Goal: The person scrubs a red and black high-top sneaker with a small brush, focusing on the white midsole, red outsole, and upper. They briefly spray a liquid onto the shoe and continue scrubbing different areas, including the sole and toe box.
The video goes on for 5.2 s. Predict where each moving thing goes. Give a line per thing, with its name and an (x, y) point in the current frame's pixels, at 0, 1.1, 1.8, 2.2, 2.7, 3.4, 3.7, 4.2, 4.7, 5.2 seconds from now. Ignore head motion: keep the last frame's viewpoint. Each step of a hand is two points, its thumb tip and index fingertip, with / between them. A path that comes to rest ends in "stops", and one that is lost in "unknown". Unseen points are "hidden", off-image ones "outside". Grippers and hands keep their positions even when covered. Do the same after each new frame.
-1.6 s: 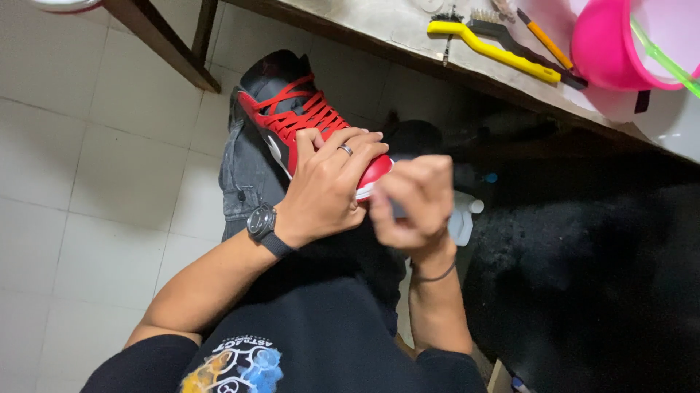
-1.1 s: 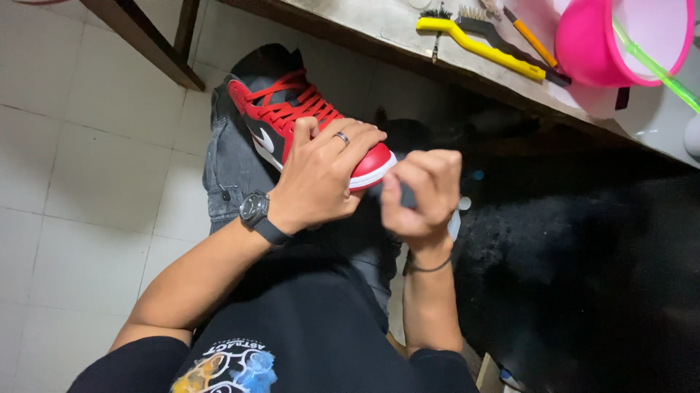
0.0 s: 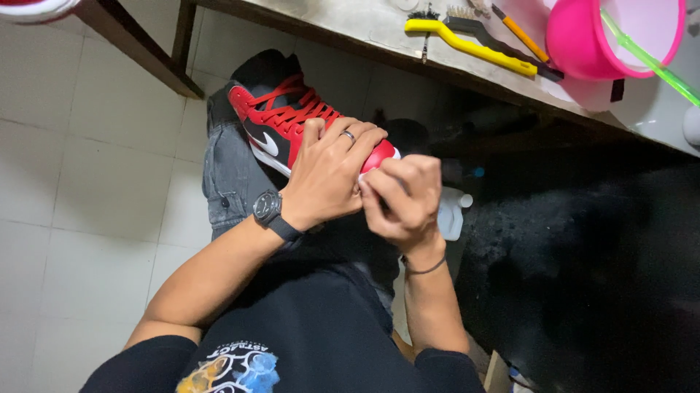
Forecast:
red and black high-top sneaker: (306, 123) (308, 120) (310, 120) (308, 119) (308, 120) (297, 131) (293, 137) (283, 140) (246, 148) (254, 145)
small white cleaning wad: (362, 179) (363, 179) (394, 162) (379, 172) (375, 172) (376, 171) (370, 183) (344, 209) (304, 185) (305, 224)
left hand: (358, 180)/(383, 135) (359, 178)/(383, 132) (367, 176)/(388, 128) (363, 176)/(385, 127) (363, 177)/(385, 130) (345, 194)/(361, 150) (345, 199)/(356, 158) (325, 206)/(339, 169) (279, 223)/(283, 190) (301, 218)/(301, 184)
right hand: (376, 175)/(375, 176) (376, 173)/(374, 176) (391, 161)/(392, 163) (384, 166)/(385, 170) (381, 168)/(383, 171) (374, 170)/(373, 171) (369, 189)/(367, 183) (346, 203)/(344, 194) (310, 188)/(311, 190) (316, 217)/(317, 208)

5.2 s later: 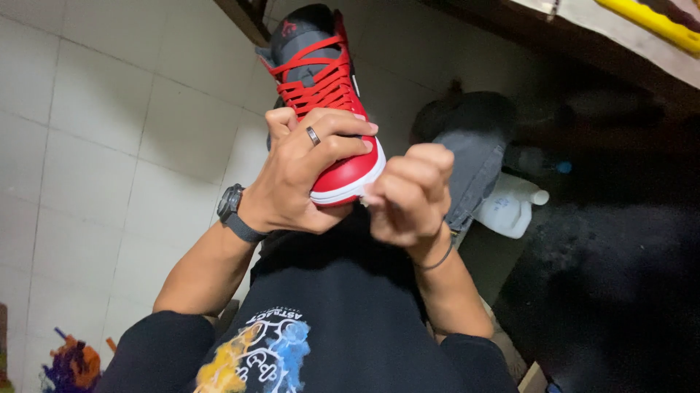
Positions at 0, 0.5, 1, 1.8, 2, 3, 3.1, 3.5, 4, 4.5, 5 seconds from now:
red and black high-top sneaker: (324, 106) (342, 102) (351, 96) (383, 89) (383, 88) (387, 85) (387, 86) (390, 88) (396, 85) (395, 80) (385, 82)
small white cleaning wad: (364, 200) (384, 193) (383, 189) (472, 153) (456, 161) (453, 153) (486, 141) (442, 153) (441, 145) (463, 129) (487, 112)
left hand: (360, 192)/(367, 155) (390, 188)/(398, 142) (391, 175)/(415, 133) (430, 159)/(470, 111) (430, 161)/(470, 112) (435, 160)/(476, 110) (435, 159)/(475, 109) (438, 155)/(479, 108) (434, 153)/(479, 100) (431, 153)/(476, 97) (411, 156)/(456, 93)
right hand: (378, 196)/(380, 185) (401, 194)/(403, 180) (403, 193)/(401, 179) (466, 160)/(469, 155) (459, 160)/(462, 155) (456, 152)/(463, 152) (476, 146)/(478, 147) (453, 152)/(458, 149) (460, 146)/(460, 150) (469, 148)/(461, 152) (495, 116)/(493, 120)

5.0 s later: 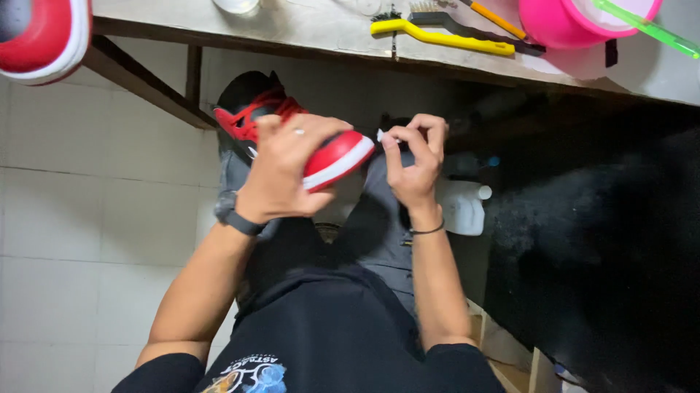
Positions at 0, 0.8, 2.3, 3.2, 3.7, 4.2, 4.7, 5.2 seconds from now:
red and black high-top sneaker: (290, 133) (300, 168) (305, 169) stops
small white cleaning wad: (382, 135) (311, 156) (319, 179) (320, 180) (350, 159) (328, 183) (309, 203) (317, 205)
left hand: (332, 185)/(347, 128) (259, 146)/(274, 121) (252, 142)/(277, 124) (252, 139)/(269, 119) (251, 141)/(269, 120) (250, 141)/(271, 123) (248, 143)/(274, 126) (249, 147)/(273, 129)
right hand: (388, 137)/(389, 140) (311, 164)/(313, 163) (332, 175)/(326, 173) (323, 179)/(321, 178) (346, 166)/(347, 164) (329, 183)/(331, 185) (314, 204)/(316, 204) (320, 205)/(323, 205)

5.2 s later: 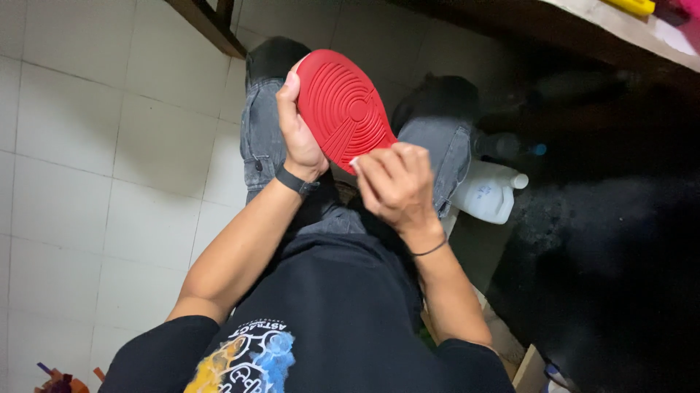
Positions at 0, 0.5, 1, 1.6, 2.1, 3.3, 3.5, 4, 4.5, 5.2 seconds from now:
red and black high-top sneaker: (350, 117) (350, 122) (349, 120) (358, 128) (355, 129) (365, 139) (363, 140) (363, 144) stops
small white cleaning wad: (354, 163) (364, 164) (351, 164) (334, 168) (357, 115) (324, 119) (334, 112) (359, 94) (400, 114) (409, 109)
left hand: (290, 80)/(320, 62) (296, 87)/(322, 68) (291, 87)/(319, 73) (303, 88)/(320, 63) (305, 91)/(323, 61) (310, 111)/(344, 77) (313, 115)/(348, 79) (314, 115)/(350, 79) (313, 123)/(346, 80) (314, 122)/(343, 82)
right hand: (357, 164)/(361, 165) (361, 166)/(365, 169) (354, 164)/(358, 166) (343, 165)/(344, 168) (358, 120)/(357, 127) (332, 111)/(334, 116) (347, 96)/(348, 102) (367, 96)/(363, 104) (390, 102)/(390, 110) (392, 96)/(390, 105)

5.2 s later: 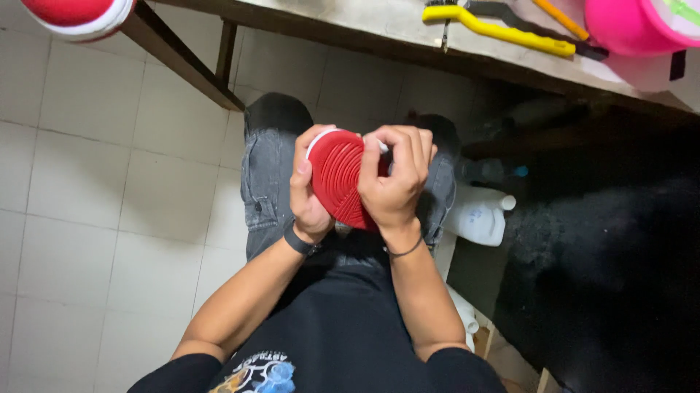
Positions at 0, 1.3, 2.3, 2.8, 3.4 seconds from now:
small white cleaning wad: (382, 145) (347, 141) (335, 150) (329, 151) (335, 151)
left hand: (303, 163)/(326, 127) (311, 163)/(336, 126) (304, 153)/(329, 116) (338, 147)/(324, 116) (339, 151)/(330, 119)
right hand: (366, 136)/(366, 144) (351, 138)/(354, 140) (339, 154)/(342, 150) (445, 100)/(434, 95) (549, 2)/outside

